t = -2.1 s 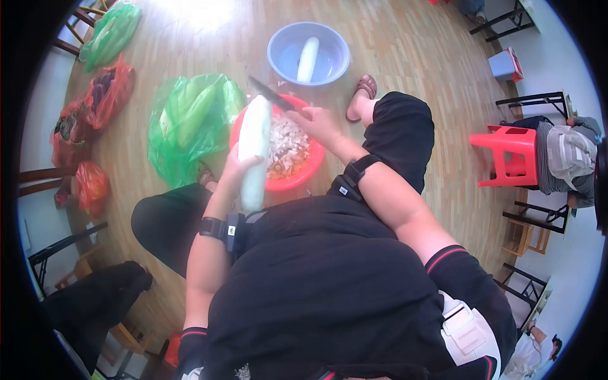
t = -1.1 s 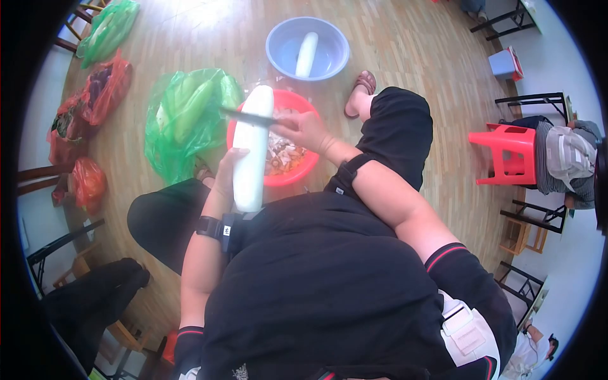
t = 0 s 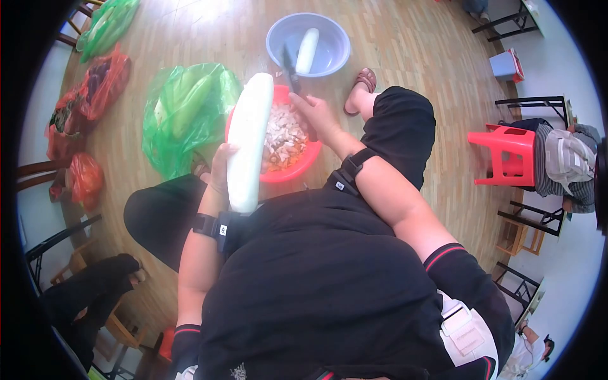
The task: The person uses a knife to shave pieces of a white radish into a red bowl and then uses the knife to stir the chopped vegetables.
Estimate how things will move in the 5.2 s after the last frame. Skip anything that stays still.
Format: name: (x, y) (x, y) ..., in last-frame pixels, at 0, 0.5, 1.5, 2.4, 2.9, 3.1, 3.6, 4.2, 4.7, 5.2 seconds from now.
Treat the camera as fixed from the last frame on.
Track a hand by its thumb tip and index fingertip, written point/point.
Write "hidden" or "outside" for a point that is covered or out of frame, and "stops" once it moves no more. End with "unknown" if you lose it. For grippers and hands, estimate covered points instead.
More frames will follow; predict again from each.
long white radish: (248, 142) (261, 137) (239, 140) (253, 145) (254, 147) (256, 148) (247, 143) (247, 141) (250, 144) (256, 150)
kitchen knife: (291, 74) (285, 83) (255, 109) (259, 115) (268, 93) (279, 85) (255, 118) (257, 114) (270, 94) (273, 95)
left hand: (233, 142)/(261, 140) (253, 140)/(272, 142) (236, 135)/(249, 138) (256, 147)/(259, 139) (256, 149)/(259, 140) (257, 151)/(261, 140) (246, 142)/(255, 141) (242, 139)/(257, 141) (248, 142)/(259, 140) (261, 151)/(257, 138)
right hand: (291, 98)/(290, 109) (282, 100)/(275, 103) (269, 120)/(270, 123) (275, 123)/(275, 118) (287, 104)/(297, 111) (291, 102)/(299, 107) (271, 127)/(281, 129) (275, 122)/(285, 123) (285, 106)/(294, 112) (288, 107)/(299, 110)

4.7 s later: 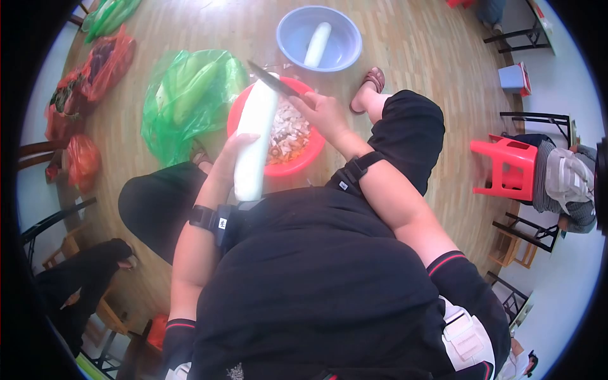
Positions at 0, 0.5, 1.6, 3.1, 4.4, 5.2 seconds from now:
long white radish: (255, 136) (260, 143) (271, 145) (255, 137) stops
kitchen knife: (279, 85) (282, 88) (317, 75) (299, 89) (276, 104) (278, 106)
left hand: (252, 134)/(263, 132) (266, 145)/(261, 130) (265, 147)/(279, 133) (269, 146)/(261, 129) (267, 146)/(262, 135) (268, 146)/(261, 137)
right hand: (294, 100)/(302, 107) (296, 101)/(307, 105) (307, 86)/(296, 93) (303, 95)/(297, 106) (285, 114)/(285, 125) (288, 114)/(288, 126)

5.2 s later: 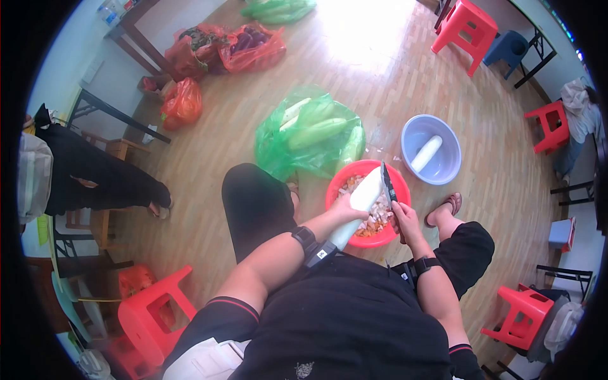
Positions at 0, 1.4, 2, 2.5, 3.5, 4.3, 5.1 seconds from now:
long white radish: (357, 207) (358, 206) (357, 207) (356, 206) (359, 208) (360, 206) (371, 214)
kitchen knife: (390, 192) (389, 193) (397, 192) (391, 194) (389, 196) (403, 189) (409, 185)
left hand: (366, 217)/(363, 207) (364, 219)/(362, 205) (364, 223)/(360, 207) (357, 222)/(348, 196) (350, 226)/(350, 199) (365, 223)/(361, 198) (375, 225)/(373, 213)
right hand: (395, 202)/(388, 211) (393, 207)/(392, 208) (402, 204)/(405, 210) (394, 206)/(399, 210) (394, 207)/(400, 213) (405, 203)/(405, 211) (412, 199)/(413, 203)

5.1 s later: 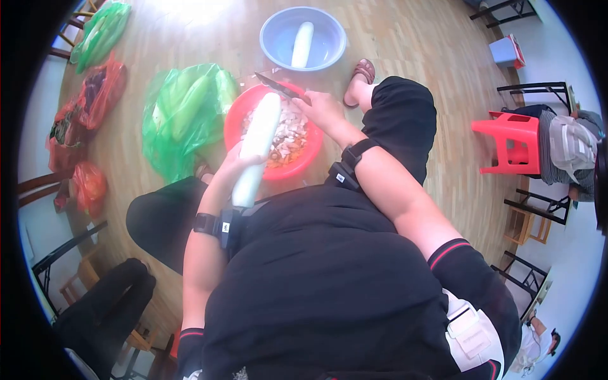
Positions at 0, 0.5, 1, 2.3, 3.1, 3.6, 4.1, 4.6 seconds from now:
long white radish: (257, 148) (259, 147) (253, 143) (248, 140) (245, 140) (243, 139) (242, 141) (249, 140)
kitchen knife: (282, 89) (283, 87) (283, 83) (276, 78) (263, 94) (276, 78) (272, 83) (276, 77)
left hand: (264, 157)/(262, 144) (262, 159)/(263, 143) (253, 150)/(261, 143) (238, 143)/(263, 141) (229, 141)/(261, 143) (227, 146)/(263, 143) (226, 143)/(262, 142) (237, 146)/(265, 146)
right hand: (294, 101)/(302, 102) (294, 100)/(303, 99) (291, 95)/(299, 96) (286, 94)/(291, 102) (275, 106)/(283, 108) (286, 93)/(293, 95) (283, 98)/(289, 102) (286, 95)/(292, 97)

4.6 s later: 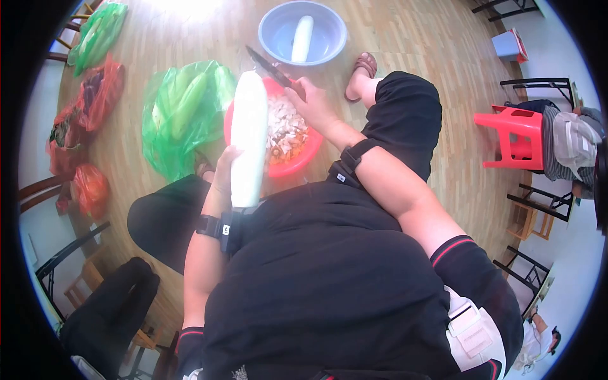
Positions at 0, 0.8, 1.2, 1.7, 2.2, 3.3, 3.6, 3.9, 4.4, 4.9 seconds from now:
long white radish: (249, 139) (250, 126) (252, 125) (257, 128) (264, 128) (241, 141) (244, 142) (250, 135) (253, 140) (267, 150)
kitchen knife: (275, 73) (255, 115) (285, 91) (281, 92) (276, 99) (290, 102) (300, 93) (303, 85) (303, 110) (316, 96)
left hand: (237, 145)/(266, 143) (256, 157)/(234, 138) (256, 158)/(235, 140) (257, 159)/(238, 141) (262, 160)/(246, 138) (251, 154)/(230, 144) (255, 151)/(243, 145) (252, 146)/(259, 144) (249, 148)/(263, 151) (270, 166)/(264, 154)
right hand: (285, 91)/(293, 93) (275, 126)/(276, 118) (298, 104)/(304, 101) (301, 108)/(302, 96) (300, 113)/(298, 102) (314, 112)/(312, 102) (314, 108)/(318, 98) (312, 102)/(316, 97) (314, 119)/(314, 117) (322, 106)/(324, 103)

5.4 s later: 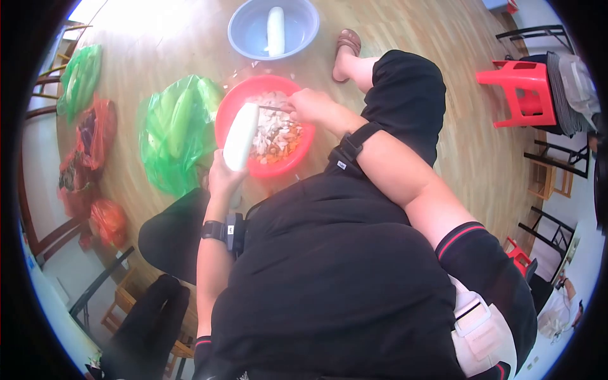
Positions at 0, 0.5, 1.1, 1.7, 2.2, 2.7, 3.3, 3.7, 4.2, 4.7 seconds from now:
long white radish: (240, 138) (244, 141) (244, 143) (235, 154) (227, 157) (212, 145) (222, 137) (215, 143) (221, 140) (226, 141)
kitchen knife: (280, 108) (285, 98) (278, 104) (271, 109) (281, 121) (237, 102) (226, 117) (215, 139) (224, 114) (231, 96)
left hand: (244, 169)/(226, 154) (247, 172)/(229, 156) (247, 172)/(228, 157) (241, 155)/(244, 159) (228, 150)/(237, 153) (204, 138)/(215, 133) (214, 143)/(237, 135) (202, 147)/(228, 136) (208, 147)/(238, 134) (213, 152)/(243, 142)
right hand: (294, 112)/(293, 110) (288, 102)/(293, 97) (284, 119)/(289, 110) (281, 119)/(287, 117) (293, 128)/(298, 124) (255, 115)/(259, 112) (240, 124)/(254, 125) (231, 146)/(250, 144) (236, 122)/(248, 121) (244, 107)/(261, 109)

